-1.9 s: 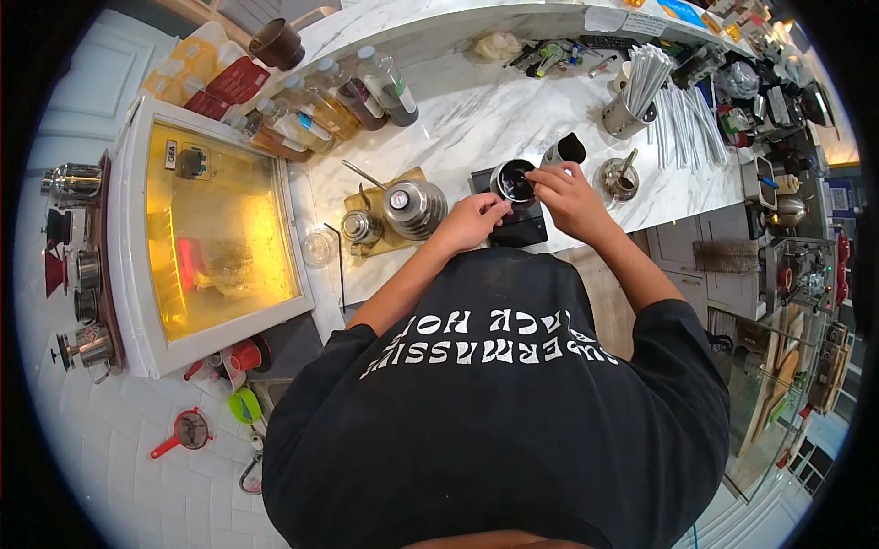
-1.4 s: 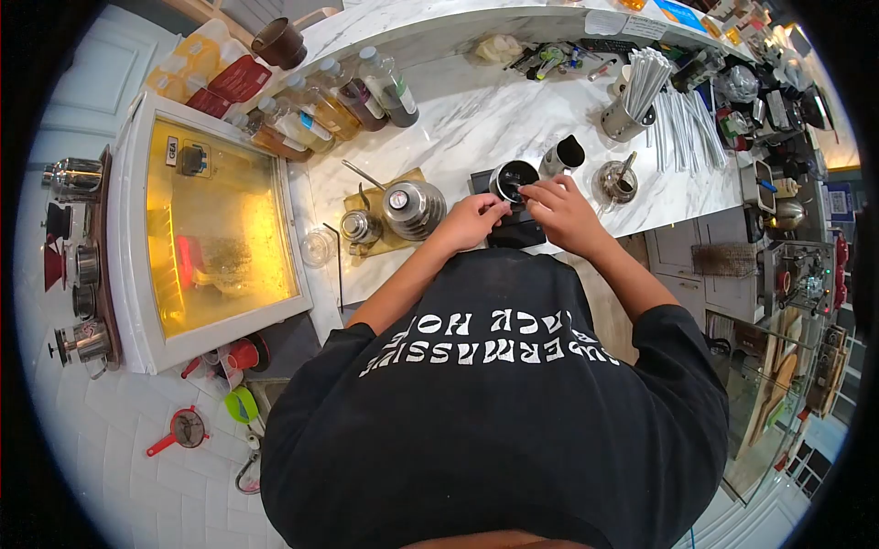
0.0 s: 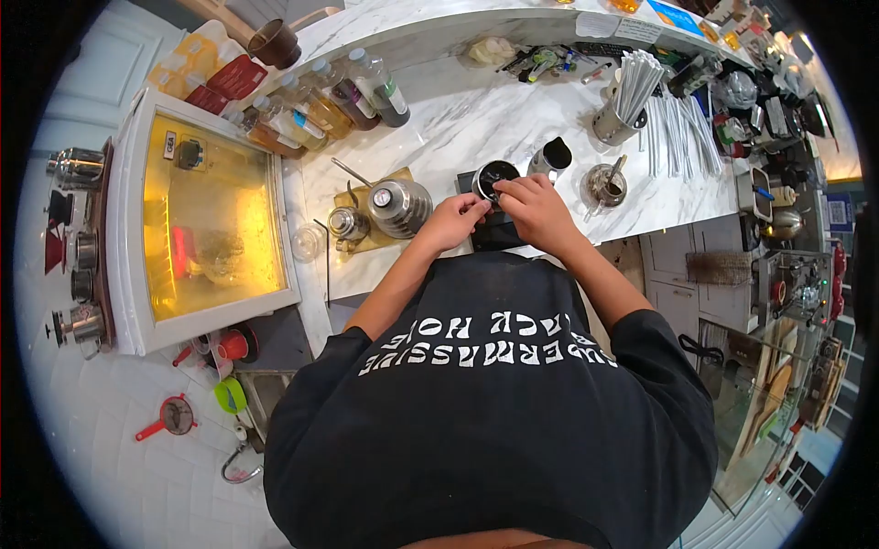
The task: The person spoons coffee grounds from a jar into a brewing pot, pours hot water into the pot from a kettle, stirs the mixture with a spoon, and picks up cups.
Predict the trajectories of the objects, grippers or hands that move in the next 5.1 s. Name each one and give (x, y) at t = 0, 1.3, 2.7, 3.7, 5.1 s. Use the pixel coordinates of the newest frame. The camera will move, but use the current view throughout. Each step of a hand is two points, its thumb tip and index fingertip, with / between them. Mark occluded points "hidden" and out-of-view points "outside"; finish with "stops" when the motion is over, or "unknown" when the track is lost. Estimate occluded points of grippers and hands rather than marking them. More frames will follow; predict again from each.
round glass teapot jar of coffee grounds: (604, 187) (604, 187) (599, 188) (622, 182) (426, 169)
metal coffee spoon: (615, 170) (615, 170) (627, 180) (680, 194) (442, 211)
thin metal stirring spoon: (493, 183) (567, 151) (560, 137) stops
left hand: (488, 204)/(488, 213) (521, 227)/(510, 216) (599, 204)/(591, 214) (632, 218)/(617, 229) (423, 223)/(423, 237)
right hand: (512, 207)/(508, 202) (574, 157)/(576, 150) (624, 180)/(619, 178) (669, 193)/(667, 178) (473, 235)/(452, 224)

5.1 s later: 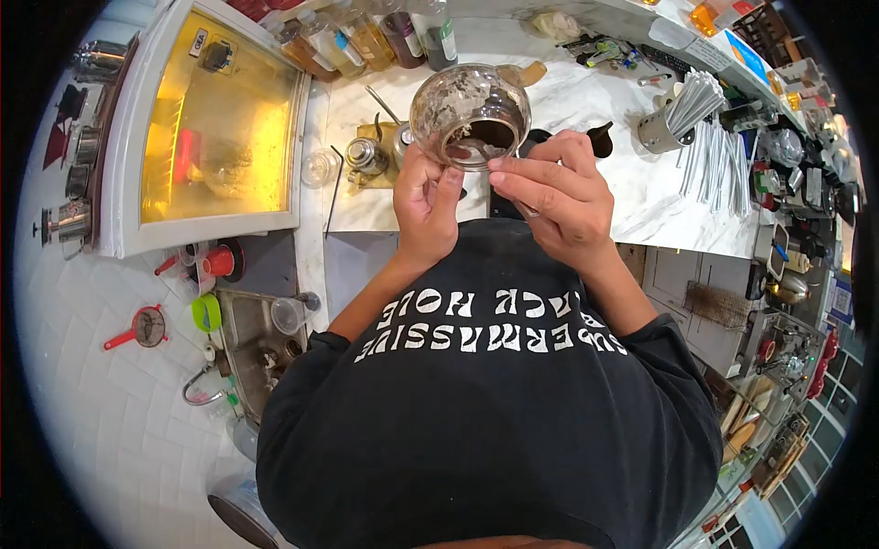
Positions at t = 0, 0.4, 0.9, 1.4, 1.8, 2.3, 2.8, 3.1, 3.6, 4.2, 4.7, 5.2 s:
round glass teapot jar of coffee grounds: (470, 115) (464, 107) (471, 88) (468, 87) (465, 85) (466, 88) (470, 93) (473, 96) (472, 93) (496, 101) (482, 115) (473, 136)
metal coffee spoon: (489, 156) (479, 145) (486, 121) (479, 110) (472, 110) (490, 108) (493, 114) (492, 124) (506, 111) (544, 130) (590, 158) (562, 160)
left hand: (457, 168)/(453, 182) (449, 157)/(441, 171) (453, 137)/(440, 153) (454, 133)/(440, 150) (453, 131)/(437, 147) (456, 134)/(440, 148) (458, 139)/(441, 154) (461, 142)/(443, 155) (462, 138)/(444, 152) (475, 139)/(462, 157) (463, 152)/(456, 171) (457, 174)/(448, 194)
right hand: (510, 193)/(495, 174) (500, 181)/(487, 164) (505, 157)/(494, 138) (501, 149)/(484, 126) (495, 150)/(476, 127) (501, 136)/(502, 118) (505, 139)/(504, 115) (504, 139)/(499, 123) (530, 109)/(521, 100) (575, 134)/(569, 124) (616, 168)/(614, 156) (570, 185)/(567, 173)

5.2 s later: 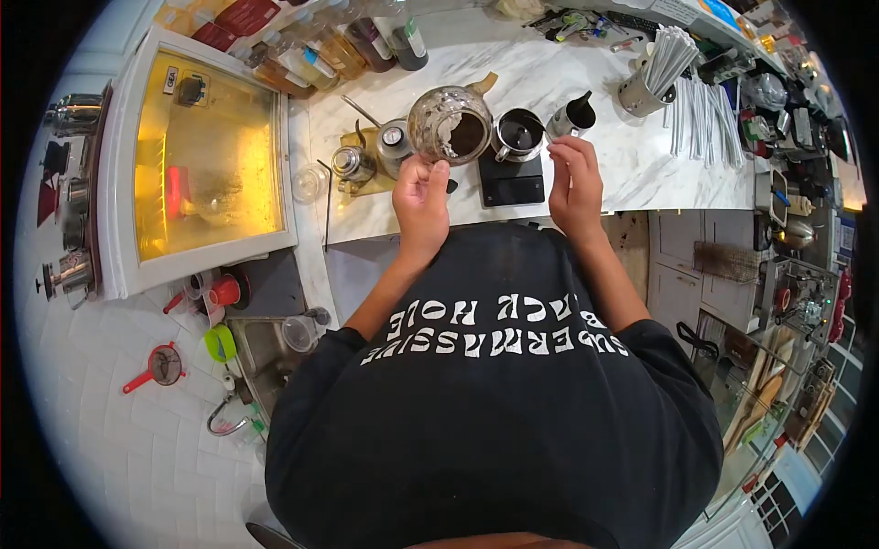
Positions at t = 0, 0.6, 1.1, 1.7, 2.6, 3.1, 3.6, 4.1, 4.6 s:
round glass teapot jar of coffee grounds: (450, 125) (475, 125) (488, 122) (497, 103) (466, 109) (463, 105) (471, 109) stops
metal coffee spoon: (544, 135) (513, 158) (524, 147) (557, 122) (551, 131) (550, 123) (551, 123) (543, 127) (543, 128)
left hand: (442, 164)/(436, 186) (469, 177)/(458, 195) (490, 173)/(476, 191) (500, 151)/(488, 170) (473, 150)/(469, 171) (470, 146)/(465, 168) (475, 149)/(471, 171) stops
right hand: (556, 158)/(551, 146) (548, 190)/(545, 178) (552, 171)/(534, 145) (583, 124)/(572, 101) (563, 140)/(557, 128) (565, 134)/(559, 125) (566, 138)/(560, 123) (560, 144)/(555, 130) (560, 145)/(555, 132)

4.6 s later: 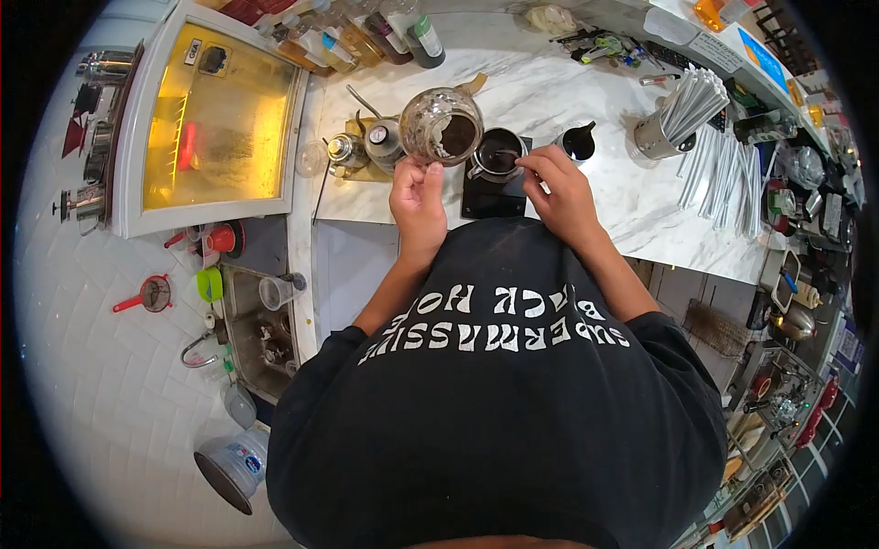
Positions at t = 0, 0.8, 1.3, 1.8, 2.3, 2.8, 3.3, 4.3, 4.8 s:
round glass teapot jar of coffee grounds: (441, 126) (442, 124) (442, 121) (437, 122) (438, 123) (432, 127) (445, 132) (457, 137) (437, 129)
metal coffee spoon: (511, 155) (511, 155) (510, 153) (503, 156) (504, 159) (541, 141) (477, 162) (498, 155) (522, 141)
left hand: (438, 167)/(428, 187) (433, 163)/(431, 182) (437, 160)/(427, 181) (430, 160)/(424, 180) (431, 161)/(424, 182) (426, 167)/(424, 186) (441, 178)/(430, 198) (451, 182)/(439, 198) (438, 170)/(431, 189)
right hand: (527, 176)/(522, 162) (522, 168)/(521, 155) (524, 168)/(521, 157) (523, 177)/(512, 163) (523, 181)/(509, 166) (557, 155)/(555, 145) (506, 184)/(496, 168) (503, 147)/(495, 136) (550, 132)/(543, 123)

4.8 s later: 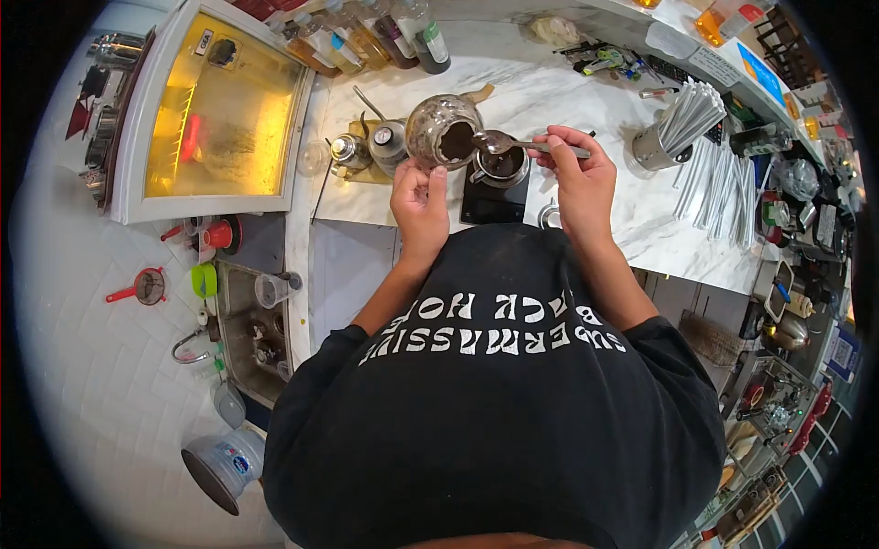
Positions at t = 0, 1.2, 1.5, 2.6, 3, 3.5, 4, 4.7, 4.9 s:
round glass teapot jar of coffee grounds: (444, 132) (463, 137) (461, 139) (454, 129) (443, 128) (443, 129) (447, 136) (439, 142) (432, 136)
metal coffee spoon: (526, 145) (494, 156) (477, 161) (510, 146) (530, 146) (519, 155) (516, 150) (456, 154) (450, 153)
left hand: (442, 171)/(434, 190) (453, 179)/(443, 195) (454, 182)/(442, 195) (448, 170)/(439, 185) (439, 165)/(430, 184) (439, 167)/(430, 186) (443, 172)/(434, 189) (429, 185)/(421, 199) (422, 180)/(412, 197)
right hand: (553, 138)/(547, 129) (508, 174)/(506, 158) (495, 181)/(487, 162) (534, 141)/(528, 132) (547, 157)/(545, 142) (534, 173)/(528, 156) (534, 174)/(530, 156) (468, 178)/(461, 153) (463, 172)/(457, 154)

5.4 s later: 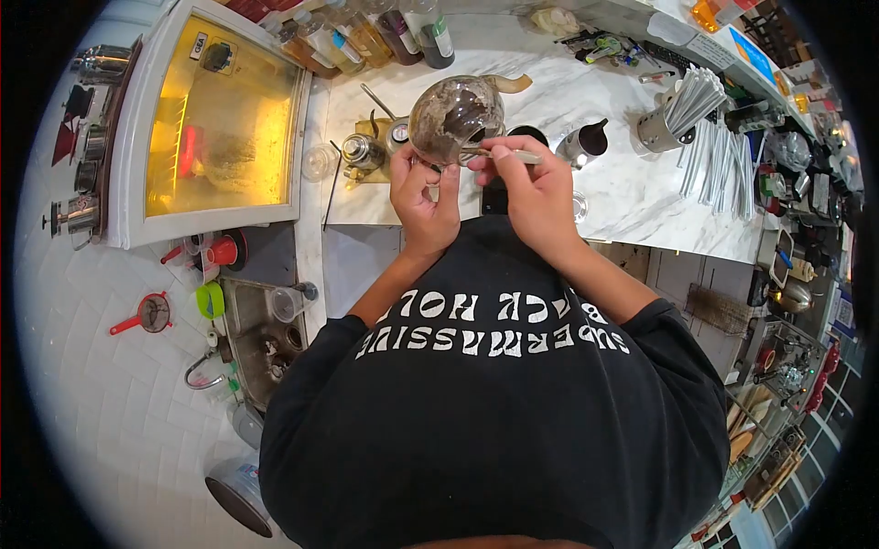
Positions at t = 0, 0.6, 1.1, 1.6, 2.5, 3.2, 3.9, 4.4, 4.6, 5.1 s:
round glass teapot jar of coffee grounds: (456, 118) (452, 114) (445, 133) (434, 146) (441, 149) (432, 150) (429, 125) (437, 113) (432, 115) (430, 135)
metal coffee spoon: (488, 152) (530, 144) (536, 158) (534, 166) (536, 167) (569, 154) (544, 153) (541, 150) (546, 161) (553, 151)
left hand: (453, 167)/(442, 182) (449, 158)/(440, 175) (439, 174)/(432, 191) (429, 186)/(422, 203) (433, 190)/(428, 206) (427, 190)/(419, 207) (423, 165)/(416, 182) (426, 151)/(423, 169) (426, 155)/(419, 172) (423, 174)/(415, 192)
right hand: (494, 152)/(482, 147) (557, 149)/(541, 139) (548, 178)/(546, 165) (555, 191)/(541, 175) (560, 193)/(548, 178) (585, 172)/(579, 163) (557, 155)/(555, 149) (552, 155)/(549, 149) (564, 164)/(561, 158) (569, 155)/(565, 149)

